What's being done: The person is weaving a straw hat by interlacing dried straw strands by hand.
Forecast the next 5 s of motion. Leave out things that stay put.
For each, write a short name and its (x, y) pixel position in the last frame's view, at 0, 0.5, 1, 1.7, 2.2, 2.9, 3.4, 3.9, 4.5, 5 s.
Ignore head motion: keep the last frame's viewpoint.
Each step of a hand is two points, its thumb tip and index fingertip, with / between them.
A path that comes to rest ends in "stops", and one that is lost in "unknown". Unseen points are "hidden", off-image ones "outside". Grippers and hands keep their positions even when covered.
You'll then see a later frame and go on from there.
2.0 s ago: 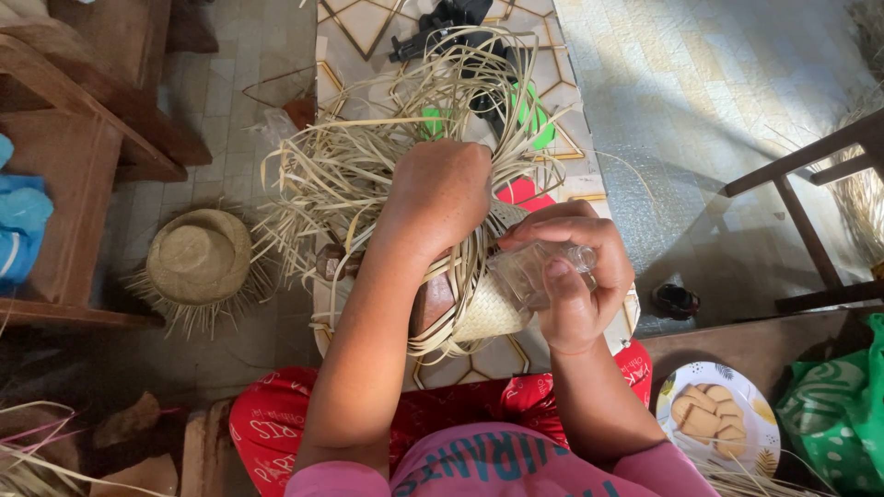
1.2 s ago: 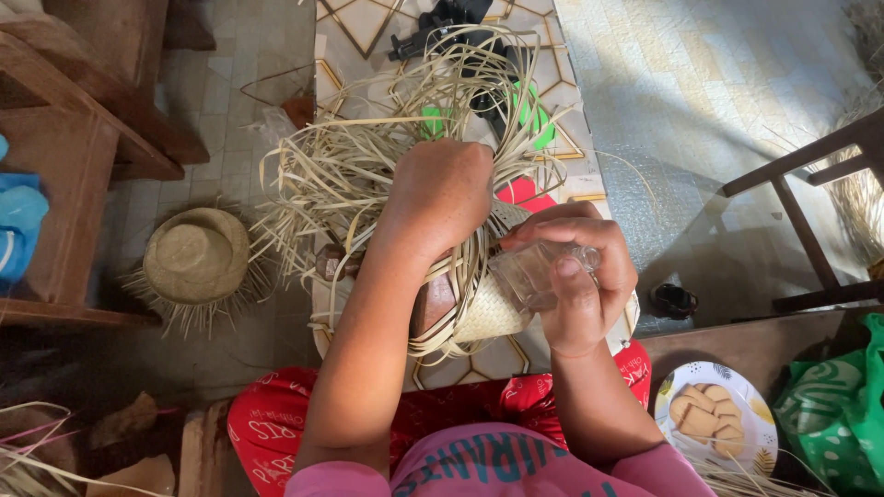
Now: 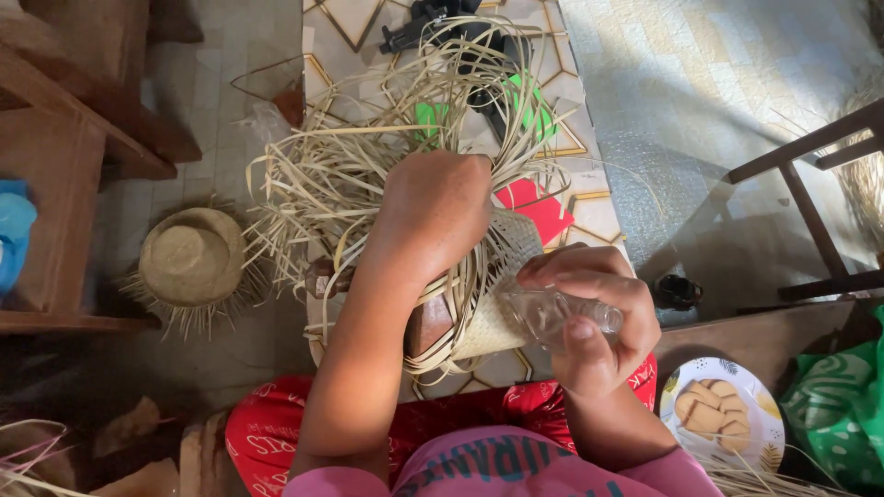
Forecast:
small clear glass bottle: (555, 311) (554, 301) (548, 286) (545, 280) (548, 284) (553, 306) (551, 313) (559, 331) (567, 325) (552, 300)
right hand: (571, 321)/(556, 283) (563, 298)/(546, 265) (560, 278)/(533, 244) (555, 268)/(534, 236) (552, 274)/(534, 242) (552, 303)/(537, 264) (560, 322)/(547, 284) (575, 349)/(567, 310) (565, 331)/(560, 299) (550, 306)/(540, 269)

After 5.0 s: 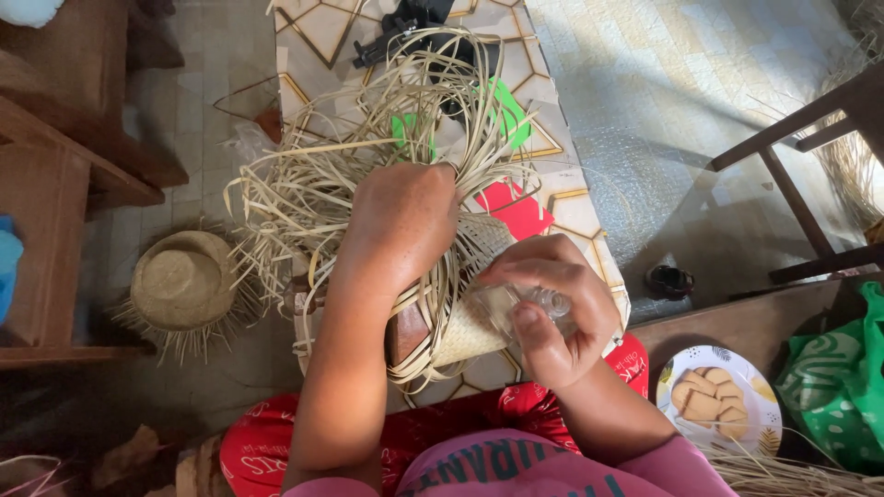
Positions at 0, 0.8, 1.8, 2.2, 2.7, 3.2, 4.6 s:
small clear glass bottle: (519, 306) (506, 292) (531, 294) (547, 334) (550, 330) (556, 308) (551, 283)
right hand: (518, 313)/(505, 276) (502, 282)/(481, 250) (559, 285)/(542, 258) (564, 345)/(565, 317) (569, 343)/(565, 310) (576, 312)/(573, 279) (559, 273)/(553, 246)

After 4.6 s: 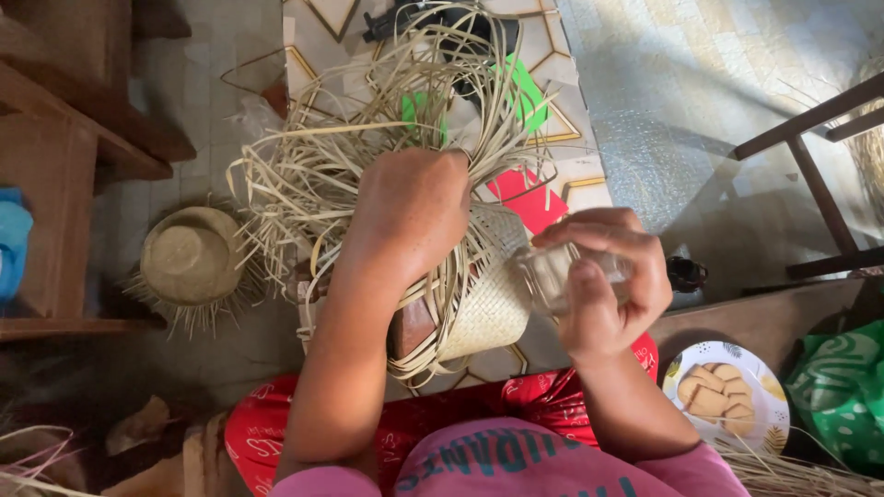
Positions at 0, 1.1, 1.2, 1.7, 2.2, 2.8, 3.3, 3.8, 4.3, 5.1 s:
small clear glass bottle: (564, 273) (568, 246) (569, 244) (528, 202) (505, 175) (533, 203) (512, 178) (541, 210) (573, 291) (536, 204)
left hand: (450, 176)/(447, 202) (455, 178)/(445, 194) (458, 179)/(446, 196) (452, 177)/(441, 192) (452, 171)/(441, 195) (444, 185)/(443, 190) (445, 182)/(442, 184) (447, 175)/(442, 181) (449, 180)/(449, 195) (447, 168)/(442, 168)
right hand: (572, 263)/(567, 236) (596, 227)/(580, 201) (583, 229)/(571, 203) (556, 173)/(539, 153) (509, 142)/(493, 133) (558, 177)/(550, 158) (527, 139)/(515, 132) (563, 171)/(557, 162) (593, 281)/(585, 249) (547, 171)/(548, 158)

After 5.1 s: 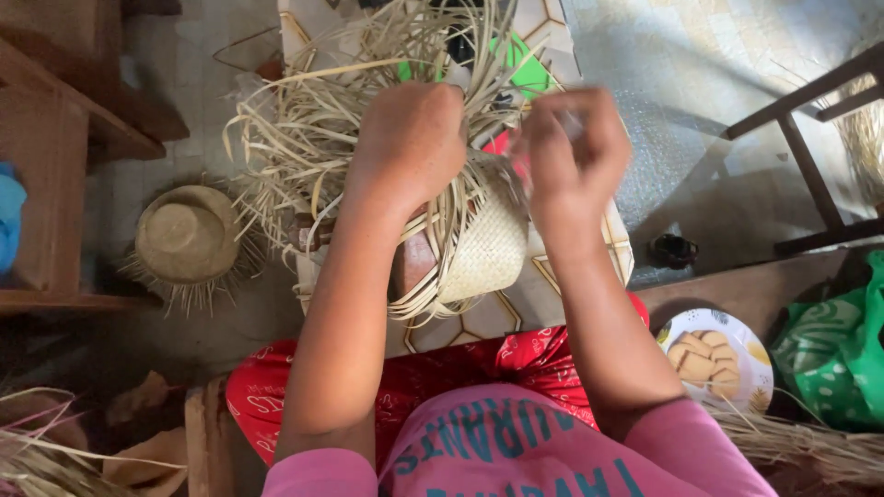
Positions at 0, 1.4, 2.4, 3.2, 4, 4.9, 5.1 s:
small clear glass bottle: (532, 159) (499, 127) (546, 267) (530, 201) (559, 241) hidden hidden
right hand: (542, 124)/(544, 110) (511, 75)/(501, 72) (563, 266)/(568, 239) (551, 177)/(548, 154) (551, 218)/(553, 207) (504, 245)/(507, 234) (520, 248)/(517, 228)

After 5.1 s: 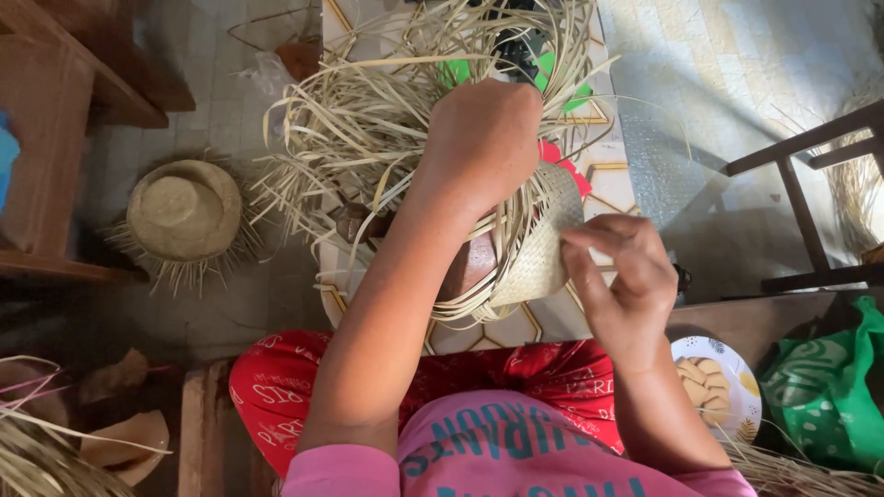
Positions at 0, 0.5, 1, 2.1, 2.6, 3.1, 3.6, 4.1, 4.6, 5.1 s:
right hand: (568, 253)/(572, 233) (561, 252)/(562, 233) (560, 261)/(554, 248) (558, 265)/(551, 247) (554, 249)/(554, 248) (535, 234)/(535, 216) (616, 165)/(615, 142) (538, 206)/(520, 188) (542, 195)/(546, 188) (636, 141)/(642, 138)

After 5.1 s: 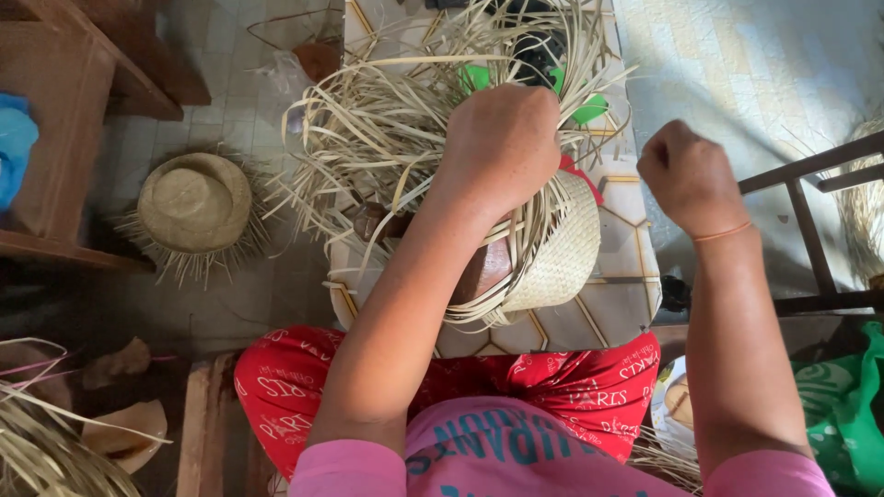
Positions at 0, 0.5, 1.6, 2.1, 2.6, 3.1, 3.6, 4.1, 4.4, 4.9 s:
small clear glass bottle: hidden (609, 257) (601, 268) (627, 312) (631, 274) (637, 250) (584, 364) (568, 365) (571, 337) (620, 299)
left hand: (533, 135)/(527, 138) (534, 130)/(523, 140) (525, 138)/(518, 145) (525, 152)/(522, 157) (521, 151)/(522, 155) (517, 145)/(523, 150) (533, 128)/(507, 135) (534, 122)/(513, 131) (535, 120)/(515, 128) (668, 163)/(617, 161)
right hand: (654, 158)/(660, 156) (688, 190)/(689, 226) (605, 251)/(604, 238) (645, 369)/(658, 305) (673, 282)/(662, 261) (684, 232)/(676, 212) (606, 416)/(593, 358) (579, 417)/(569, 369) (596, 377)/(586, 333) (629, 303)/(617, 216)

